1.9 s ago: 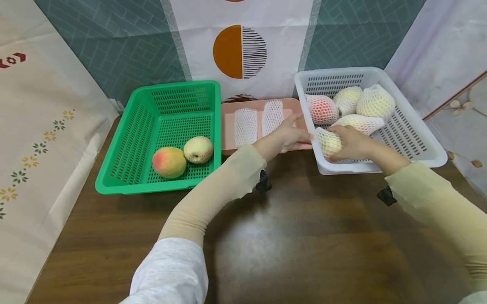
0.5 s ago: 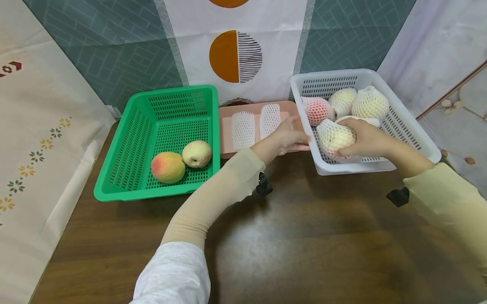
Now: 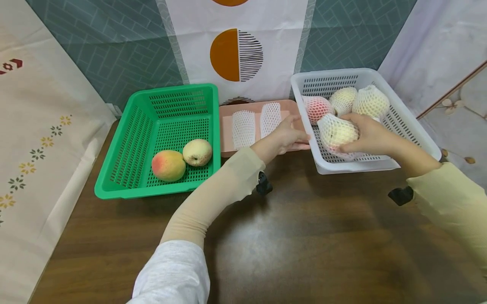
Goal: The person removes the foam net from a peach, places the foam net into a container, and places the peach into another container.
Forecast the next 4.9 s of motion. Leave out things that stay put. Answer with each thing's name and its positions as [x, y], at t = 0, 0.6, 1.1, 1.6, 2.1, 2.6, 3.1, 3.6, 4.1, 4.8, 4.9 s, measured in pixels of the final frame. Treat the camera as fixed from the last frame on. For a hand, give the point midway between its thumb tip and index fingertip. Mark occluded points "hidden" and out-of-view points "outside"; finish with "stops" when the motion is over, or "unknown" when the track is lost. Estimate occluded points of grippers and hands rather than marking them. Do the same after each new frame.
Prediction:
pale yellow peach with pink blush: [340, 136] [335, 133] [334, 129] [330, 127] [320, 129] [303, 144] [292, 162] [284, 181] [276, 191] [282, 191] [284, 190]
white foam net sleeve: [339, 135] [334, 132] [332, 128] [327, 126] [317, 128] [300, 143] [289, 161] [281, 181] [275, 190] [279, 190] [282, 190]
left hand: [304, 126] [301, 117] [313, 115] [314, 119] [302, 120] [287, 138] [272, 156] [265, 176] [261, 187] [256, 188] [256, 188]
right hand: [337, 135] [332, 131] [330, 130] [326, 127] [321, 128] [306, 142] [295, 160] [286, 181] [280, 190] stops

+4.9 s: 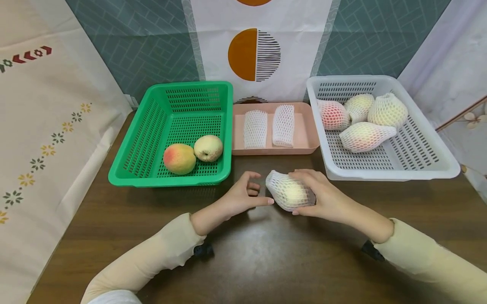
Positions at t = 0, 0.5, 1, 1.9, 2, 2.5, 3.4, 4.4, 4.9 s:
left hand: [264, 187] [263, 186] [264, 187] [271, 189] [274, 188] [288, 188] [288, 192] [289, 194] [291, 195]
right hand: [289, 194] [293, 191] [302, 191] [310, 199] [310, 200] [307, 202] [300, 195] [300, 196] [297, 199]

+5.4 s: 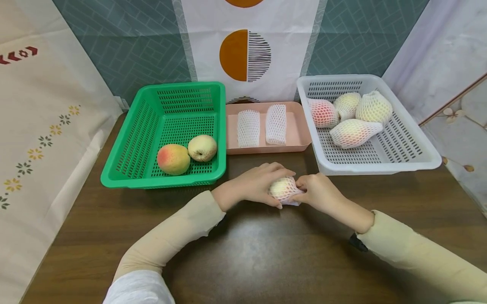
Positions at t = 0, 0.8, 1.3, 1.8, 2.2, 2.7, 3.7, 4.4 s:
left hand: [286, 191] [274, 183] [260, 181] [264, 184] [266, 186] [269, 186] [272, 185] [272, 181]

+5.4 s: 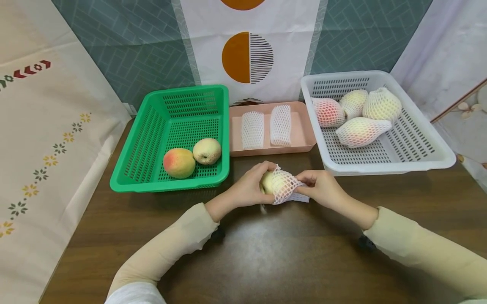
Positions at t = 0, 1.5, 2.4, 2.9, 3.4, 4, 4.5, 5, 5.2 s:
pale yellow peach with pink blush: [277, 184] [260, 198] [226, 194] [189, 169] [149, 147] [151, 139] [159, 139] stops
white foam net sleeve: [287, 186] [289, 194] [273, 173] [260, 143] [254, 104] [255, 94] [262, 106] [268, 118] [266, 121]
left hand: [274, 184] [262, 199] [225, 197] [187, 170] [147, 143] [147, 132] [156, 131] stops
right hand: [292, 187] [300, 191] [290, 168] [278, 138] [272, 104] [267, 100] [273, 110] [277, 118] [275, 121]

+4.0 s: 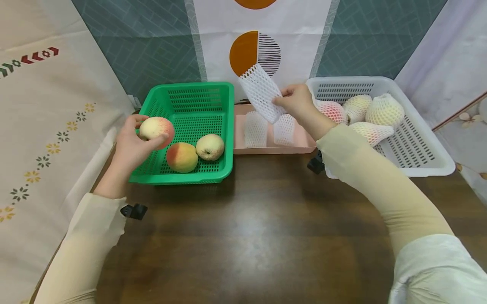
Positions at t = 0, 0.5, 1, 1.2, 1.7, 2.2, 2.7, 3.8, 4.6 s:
pale yellow peach with pink blush: [157, 132] [163, 132] [164, 134] [164, 136] [170, 145] [166, 146] stops
white foam net sleeve: [262, 92] [268, 105] [273, 117] [271, 120] stops
left hand: [152, 125] [160, 125] [160, 126] [160, 127] [166, 136] [159, 131] [163, 117] [238, 112] [278, 123]
right hand: [273, 99] [277, 110] [281, 118] [279, 121] [280, 119] [281, 114] [286, 111] [317, 101] [352, 110]

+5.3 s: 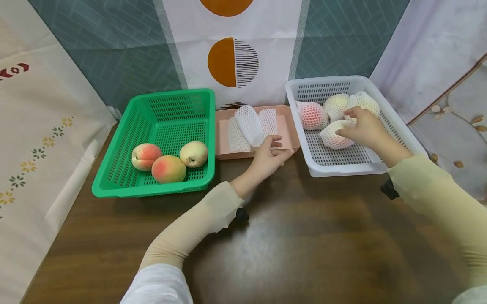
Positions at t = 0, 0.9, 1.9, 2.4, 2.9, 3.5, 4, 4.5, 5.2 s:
peach in tapered white foam net: [341, 134] [339, 134] [341, 139] [340, 140] [337, 143] [334, 143] [332, 142] [332, 140] [338, 132]
left hand: [285, 144] [303, 146] [303, 145] [304, 145] [303, 145] [303, 145] [304, 145] [304, 146] [298, 140]
right hand: [340, 121] [336, 134] [343, 135] [342, 139] [342, 143] [335, 142] [331, 142] [332, 139] [340, 132]

